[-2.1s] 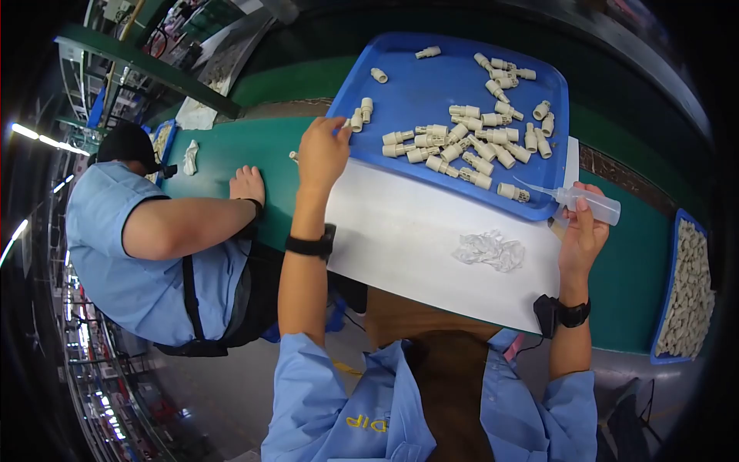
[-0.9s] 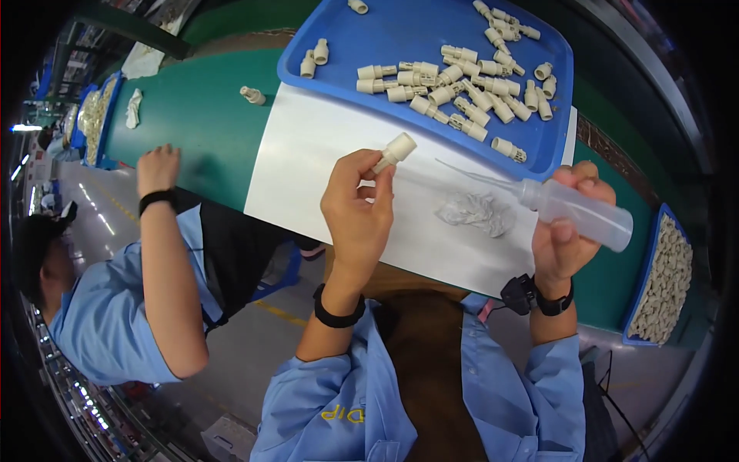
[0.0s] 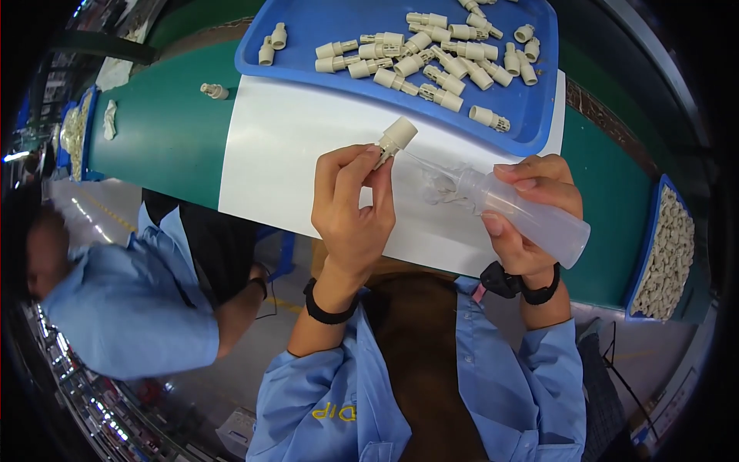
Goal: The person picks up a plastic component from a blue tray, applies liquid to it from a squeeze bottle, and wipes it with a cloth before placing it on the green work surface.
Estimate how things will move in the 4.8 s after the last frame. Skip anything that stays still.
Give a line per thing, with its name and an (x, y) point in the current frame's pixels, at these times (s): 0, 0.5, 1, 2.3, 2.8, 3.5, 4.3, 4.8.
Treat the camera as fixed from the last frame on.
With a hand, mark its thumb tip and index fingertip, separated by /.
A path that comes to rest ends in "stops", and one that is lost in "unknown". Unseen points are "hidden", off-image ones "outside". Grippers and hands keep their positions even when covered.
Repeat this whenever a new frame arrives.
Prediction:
translucent squeeze bottle: (531, 218) (535, 218) (539, 218) (550, 168) (560, 158) (559, 145) (551, 209) (540, 223)
cream plastic component: (394, 140) (395, 140) (394, 138) (203, 116) stops
cream plastic component: (267, 51) (267, 51) (267, 51) (267, 51) hidden hidden (377, 146) (405, 143)
left hand: (384, 162)/(377, 150) (390, 165)/(374, 151) (374, 154)/(376, 150) (201, 116)/(195, 106) (289, 21)/(272, 20) (279, 57)/(275, 53) (371, 168)/(362, 157) (392, 168)/(388, 157)
right hand: (478, 213)/(521, 184) (480, 212)/(523, 186) (488, 212)/(525, 183) (516, 160)/(547, 135) (533, 152)/(557, 126) (534, 136)/(552, 112) (513, 218)/(551, 172) (486, 221)/(528, 187)

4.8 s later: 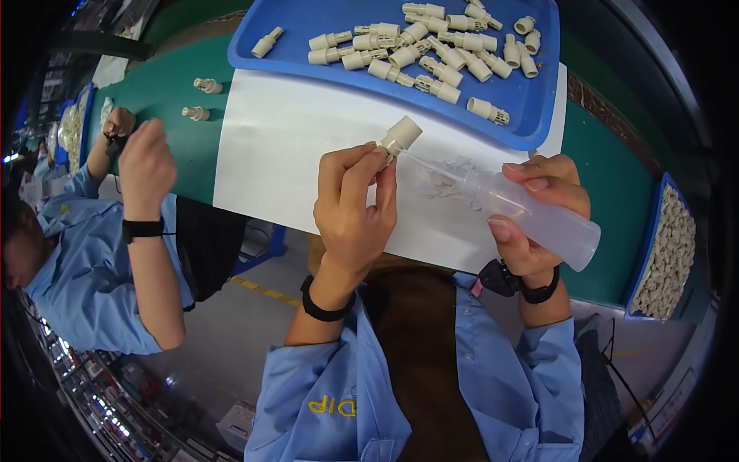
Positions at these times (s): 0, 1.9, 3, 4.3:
translucent squeeze bottle: (539, 221) (562, 198) (561, 168) (537, 224)
cream plastic component: (400, 136) (215, 142) (155, 87) (155, 87)
cream plastic component: (267, 43) (267, 43) hidden (388, 133)
left hand: (386, 162)/(382, 150) (206, 162)/(215, 155) (279, 33)/(273, 28) (384, 156)/(376, 146)
right hand: (482, 217)/(527, 182) (526, 205)/(561, 167) (528, 163)/(558, 134) (483, 219)/(527, 191)

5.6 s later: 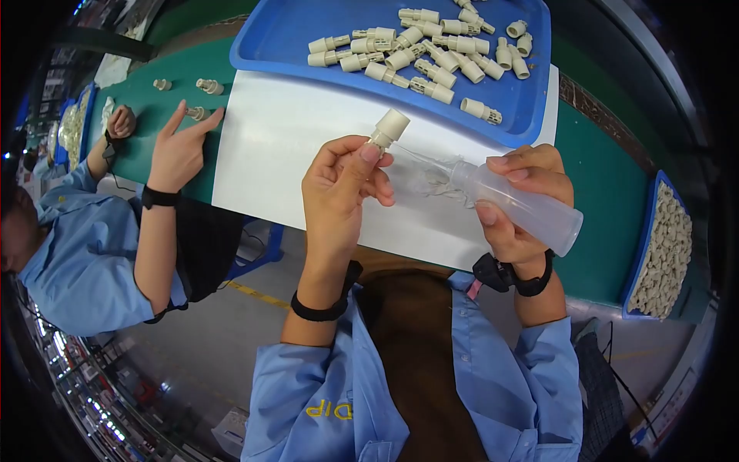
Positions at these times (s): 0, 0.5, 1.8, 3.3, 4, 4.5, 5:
translucent squeeze bottle: (523, 208) (517, 201) (529, 172) (524, 147) (522, 142) (524, 140) (530, 148)
cream plastic component: (388, 131) (369, 131) (186, 121) stops
cream plastic component: (328, 44) (328, 44) (328, 44) (328, 44) (328, 44) (313, 86) (301, 125)
left hand: (369, 146)/(370, 143) (333, 138)/(364, 147) unknown
right hand: (474, 204)/(511, 177) (474, 203)/(507, 171) (491, 170)/(522, 143) (490, 142)/(518, 122) (489, 138)/(517, 118) (488, 135)/(518, 116) (493, 146)/(519, 122)

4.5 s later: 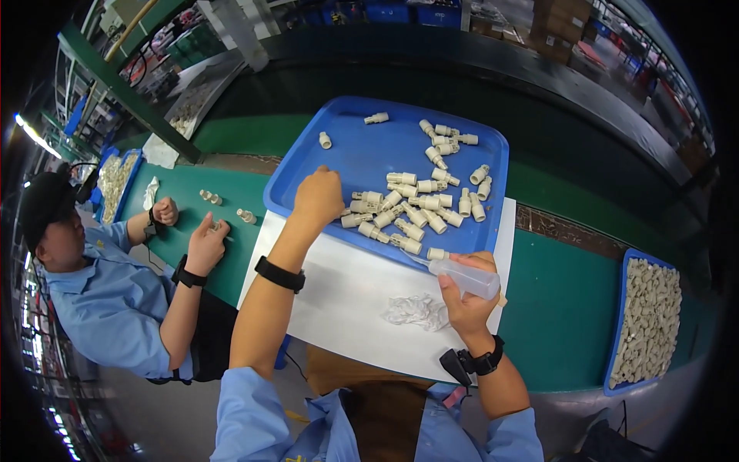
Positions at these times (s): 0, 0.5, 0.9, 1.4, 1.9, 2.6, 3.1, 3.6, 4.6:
translucent squeeze bottle: (466, 277) (467, 283) (456, 311) (453, 326) (470, 321) (450, 331) (449, 330) (450, 332) (452, 323)
cream plastic component: (322, 236) (312, 263) (347, 278) (359, 283) (365, 287) (378, 291) (375, 290) (372, 289) (238, 207)
left hand: (332, 194)/(333, 186) (303, 266)/(298, 262) (339, 291)/(333, 283) (354, 296)/(346, 288) (358, 301)/(351, 293) (366, 307)/(360, 301) (369, 308)/(358, 298) (358, 300)/(360, 296) (231, 216)/(231, 205)
right hand: (439, 277)/(461, 260) (441, 286)/(460, 266) (429, 316)/(453, 287) (423, 330)/(446, 306) (438, 334)/(464, 301) (416, 337)/(440, 314) (415, 339)/(440, 313) (417, 339)/(440, 314) (424, 326)/(441, 305)

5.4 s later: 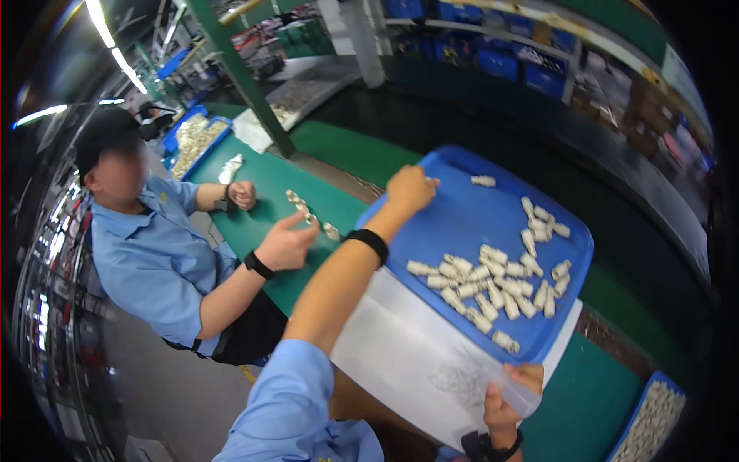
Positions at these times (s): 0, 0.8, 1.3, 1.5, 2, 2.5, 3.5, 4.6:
translucent squeeze bottle: (514, 393) (515, 381) (519, 387) (519, 384) (502, 412) (496, 410) hidden (501, 407)
cream plastic component: (431, 182) (425, 217) (408, 356) (406, 356) (428, 353) (433, 354) (432, 354) (341, 266)
left hand: (433, 183)/(419, 177) (428, 217)/(420, 212) (409, 357)/(408, 347) (400, 356)/(403, 346) (419, 360)/(418, 352) (423, 364)/(422, 357) (422, 356)/(422, 350) (338, 255)/(341, 244)
right hand: (486, 390)/(512, 375) (491, 377)/(515, 365) (497, 382)/(520, 369) (497, 381)/(523, 364) (473, 414)/(503, 394) (467, 409)/(496, 395) unknown

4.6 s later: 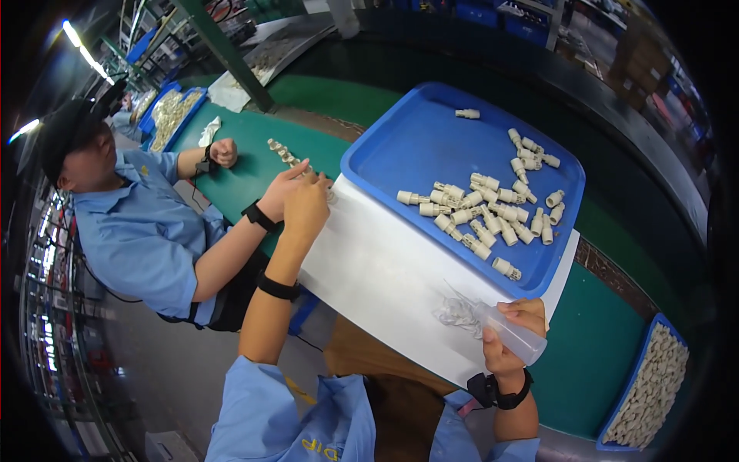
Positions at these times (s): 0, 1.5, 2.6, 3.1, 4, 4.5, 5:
translucent squeeze bottle: (514, 334) (537, 306) (532, 308) (533, 314) (512, 339) (512, 339) hidden
cream plastic component: (411, 198) (406, 267) hidden (398, 261) (442, 280) stops
left hand: (326, 193)/(329, 182) (400, 268)/(401, 264) (398, 273)/(399, 270) (389, 266)/(390, 255) (430, 292)/(431, 282) (429, 292)/(424, 279) (421, 281)/(425, 278)
right hand: (484, 328)/(510, 313) (512, 303)/(532, 285) (507, 304)/(530, 287) (507, 312)/(533, 295) (479, 336)/(509, 322) (478, 336)/(506, 321) unknown

